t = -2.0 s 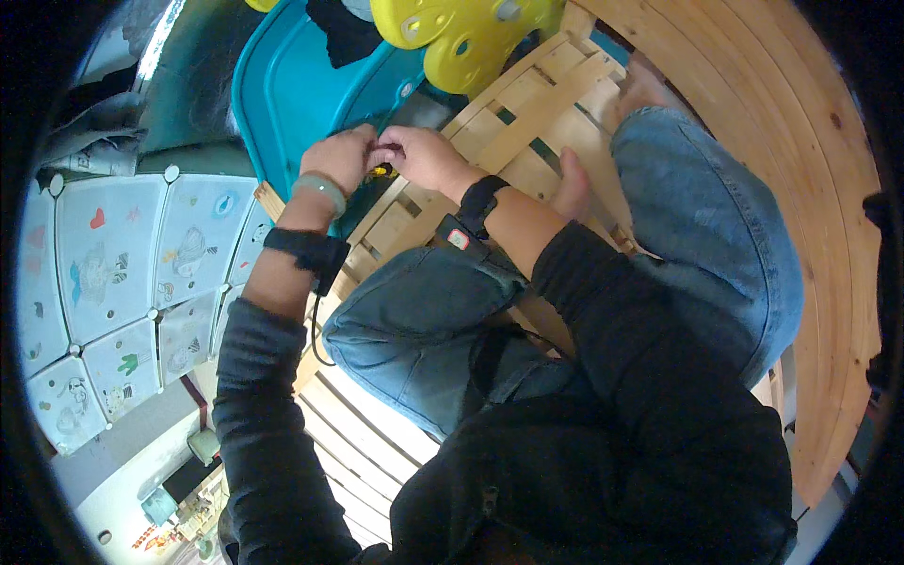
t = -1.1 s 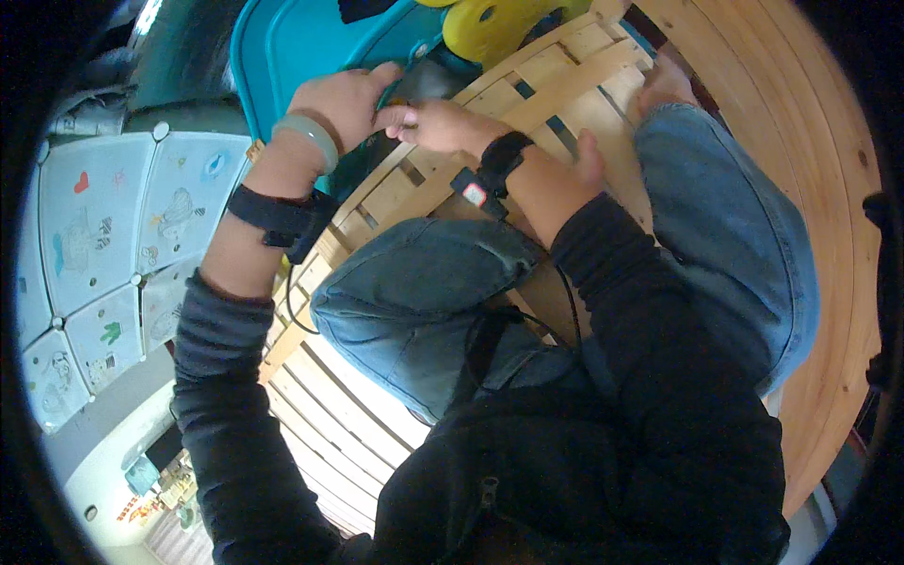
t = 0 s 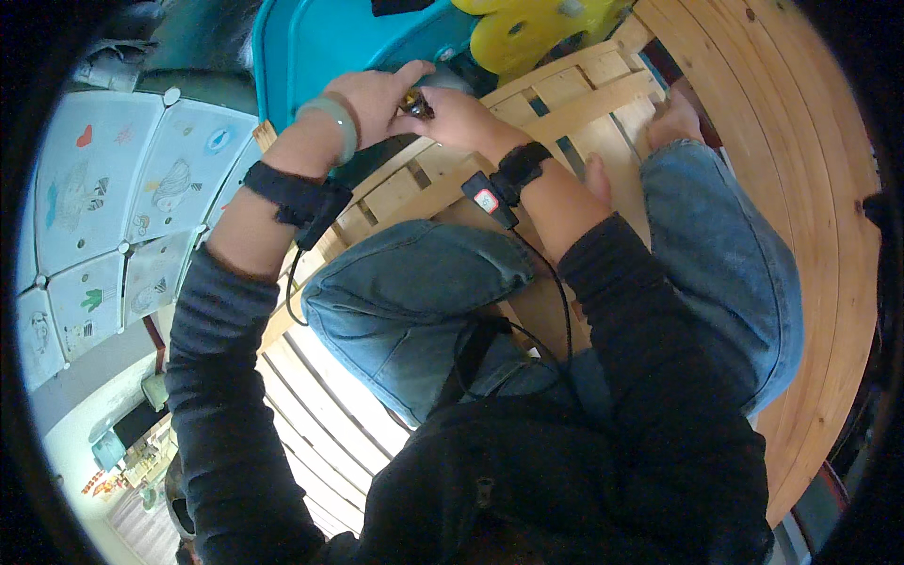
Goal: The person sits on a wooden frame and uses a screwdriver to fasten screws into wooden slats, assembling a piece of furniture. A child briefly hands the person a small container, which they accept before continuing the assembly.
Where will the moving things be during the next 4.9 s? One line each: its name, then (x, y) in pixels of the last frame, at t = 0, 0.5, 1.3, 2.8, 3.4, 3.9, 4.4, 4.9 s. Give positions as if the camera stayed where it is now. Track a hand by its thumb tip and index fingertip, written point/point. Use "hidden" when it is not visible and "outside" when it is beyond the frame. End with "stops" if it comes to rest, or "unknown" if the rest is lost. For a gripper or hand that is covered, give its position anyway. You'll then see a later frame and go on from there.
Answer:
yellow and black screwdriver: (415, 105) (419, 99) (430, 93) (378, 142) (357, 165) (368, 165) (366, 156) (358, 165)
left hand: (427, 103)/(416, 81) (424, 98)/(405, 76) (413, 65)/(394, 85) (304, 166)/(315, 179) (324, 156)/(333, 153) (346, 171)/(361, 149) (367, 166)/(348, 146) (354, 176)/(342, 156)
right hand: (402, 118)/(413, 107) (406, 125)/(413, 111) (414, 114)/(422, 104) (358, 162)/(378, 144) (353, 188)/(357, 164) (350, 183)/(378, 166) (361, 182)/(363, 166) (364, 191)/(365, 164)

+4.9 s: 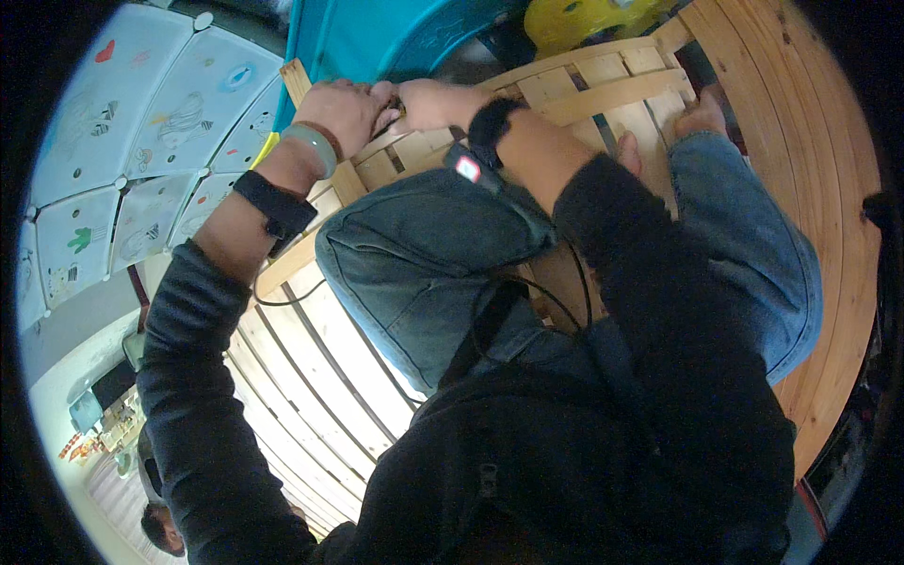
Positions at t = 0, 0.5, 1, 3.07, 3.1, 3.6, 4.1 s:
yellow and black screwdriver: (395, 107) (406, 101) (410, 104) (431, 87) (432, 87) (450, 81) (430, 92)
left hand: (394, 114)/(382, 94) (398, 99)/(386, 82) (400, 106)/(401, 82) (247, 382)/(249, 368) (254, 396)/(254, 379) (255, 462)/(253, 440) (220, 384)/(205, 391)
right hand: (396, 136)/(399, 111) (397, 120)/(404, 104) (407, 128)/(420, 113) (421, 105)/(422, 91) (424, 104)/(425, 91) (439, 93)/(437, 84) (420, 109)/(418, 94)

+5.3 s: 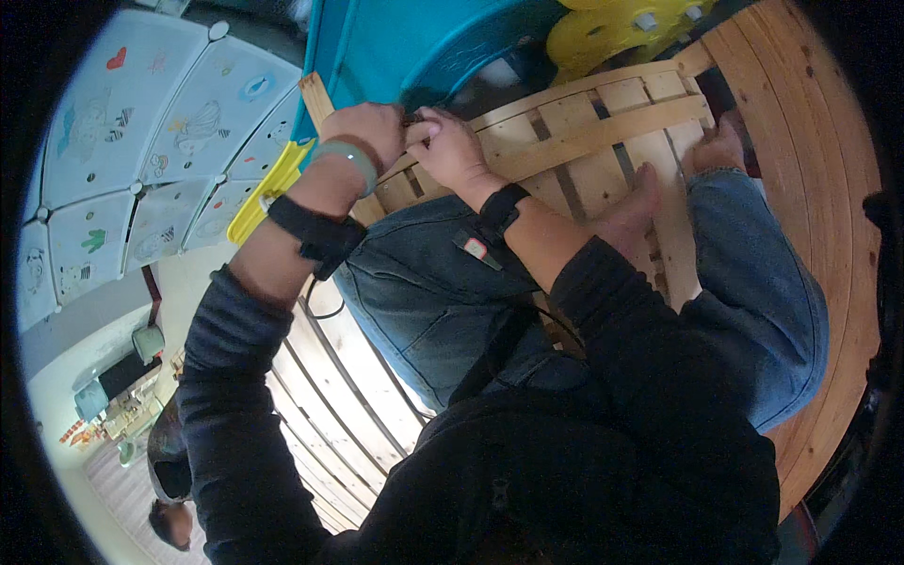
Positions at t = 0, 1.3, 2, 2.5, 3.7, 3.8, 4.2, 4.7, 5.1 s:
yellow and black screwdriver: (414, 123) (421, 127) (405, 127) (415, 126) (405, 135) (406, 128) (430, 110) (420, 131) (409, 135)
left hand: (427, 129)/(401, 108) (420, 135)/(411, 113) (416, 103)/(379, 119) (404, 136)/(407, 116) (404, 150)/(407, 117) (407, 141)/(396, 115) (430, 117)/(425, 96) (430, 122)/(379, 130) (414, 123)/(390, 113)
right hand: (403, 135)/(417, 117) (416, 156)/(432, 144) (392, 144)/(398, 131) (405, 153)/(408, 146) (395, 159)/(404, 141) (397, 154)/(409, 137) (429, 125)/(430, 112) (408, 147)/(411, 129) (410, 151)/(402, 131)

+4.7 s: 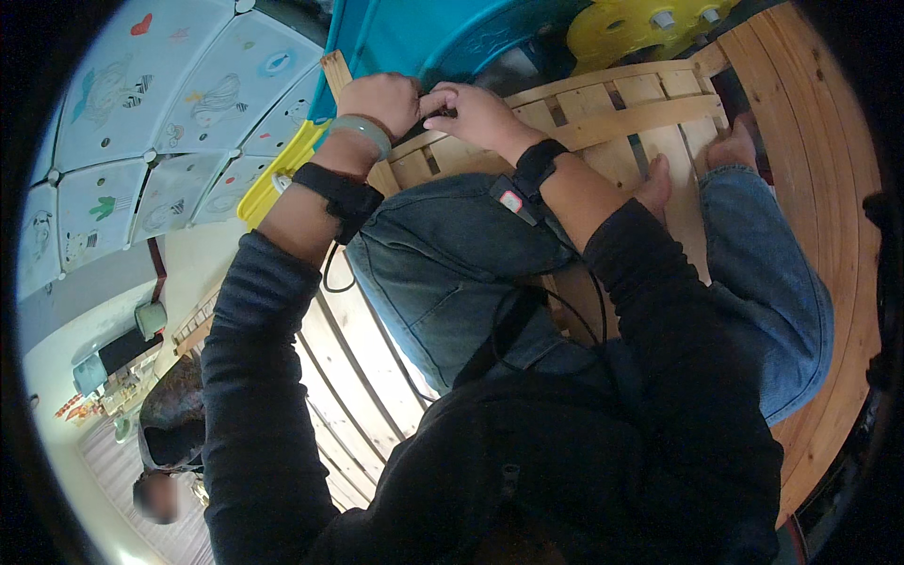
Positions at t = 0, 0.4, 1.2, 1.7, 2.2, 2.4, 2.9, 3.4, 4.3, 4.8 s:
yellow and black screwdriver: (441, 109) (430, 113) (426, 96) (426, 105) (424, 96) (423, 97) (427, 104) (451, 84) (566, 95) (562, 103)
left hand: (452, 100)/(400, 106) (436, 99)/(412, 90) (450, 101)/(415, 87) (440, 94)/(408, 89) (440, 105)/(414, 88) (432, 109)/(414, 93) (420, 113)/(404, 95) (433, 124)/(413, 122) (450, 133)/(439, 134) (416, 136)/(412, 148)
right hand: (428, 124)/(432, 107) (430, 128)/(423, 109) (428, 116)/(426, 93) (419, 126)/(427, 105) (429, 119)/(435, 99) (424, 118)/(427, 97) (426, 124)/(428, 97) (433, 99)/(438, 74) (574, 73)/(582, 68) (563, 81)/(573, 83)

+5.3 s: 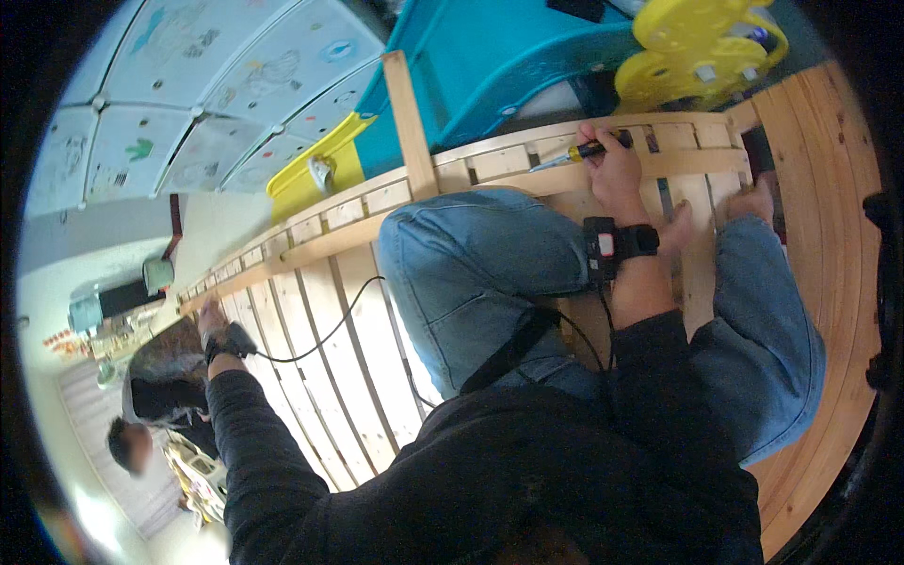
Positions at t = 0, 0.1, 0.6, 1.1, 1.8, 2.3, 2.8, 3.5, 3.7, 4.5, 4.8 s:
yellow and black screwdriver: (581, 151) (572, 157) (623, 146) (632, 145) (598, 172) (582, 165) (586, 137) (552, 123) (544, 129) (790, 87) (849, 166)
long wooden rail with short post: (425, 202) (425, 202) (425, 202) (425, 202) (425, 202) (433, 191) (422, 183) (386, 184) (374, 185) (398, 196) (395, 197)
left hand: (222, 305)/(219, 292) (220, 362)/(211, 351) (240, 419)/(240, 421) (248, 407)/(247, 409) (390, 244)/(375, 215) (386, 213)/(383, 202) (372, 221)/(371, 191) (329, 209)/(334, 194) (317, 212)/(323, 196) (328, 230)/(336, 213) (328, 233)/(336, 217)
right hand: (594, 134)/(591, 132) (588, 139)/(583, 138) (637, 126)/(622, 126) (649, 124)/(635, 123) (593, 186)/(590, 155) (587, 168)/(586, 156) (582, 156)/(582, 132) (555, 149)/(556, 123) (553, 142)/(554, 122) (787, 65)/(793, 81) (870, 191)/(859, 178)

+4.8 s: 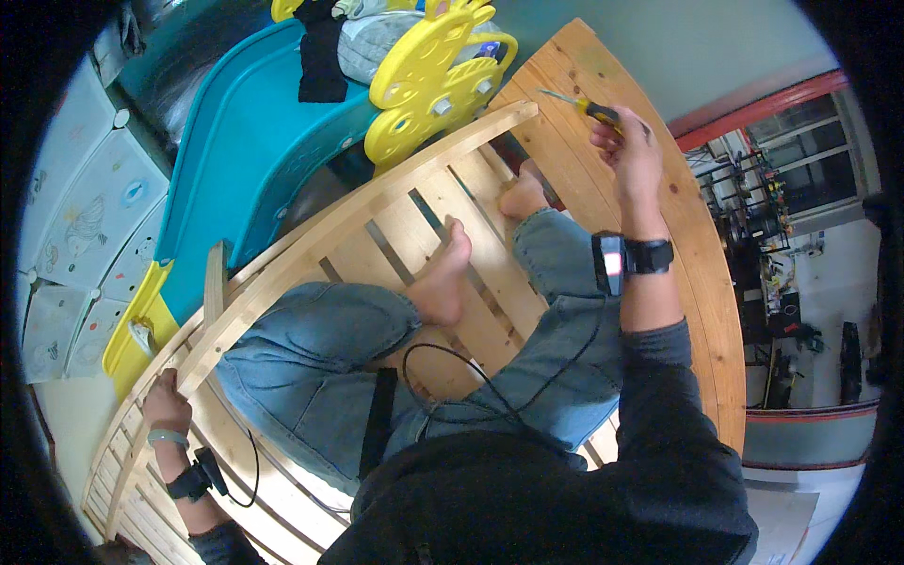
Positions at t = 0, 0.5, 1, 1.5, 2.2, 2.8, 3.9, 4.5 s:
yellow and black screwdriver: (590, 109) (352, 372) (289, 431) (281, 429) (288, 415) (287, 449) (175, 311) (132, 317)
long wooden rail with short post: (215, 336) (236, 333) (245, 343) (246, 340) (245, 343) (247, 343) (169, 378) (146, 381)
left hand: (173, 393)/(173, 374) (205, 396)/(184, 383) (211, 403)/(189, 388) (211, 401)/(189, 387) (210, 399)/(191, 384) (212, 401)/(192, 383) (358, 529)/(326, 540) (357, 528)/(329, 538)
right hand: (618, 113)/(605, 111) (386, 382)/(359, 381) (298, 443)/(297, 456) (286, 438)/(285, 453) (290, 429)/(305, 419) (306, 457)/(302, 446) (228, 322)/(190, 291) (194, 342)/(160, 287)

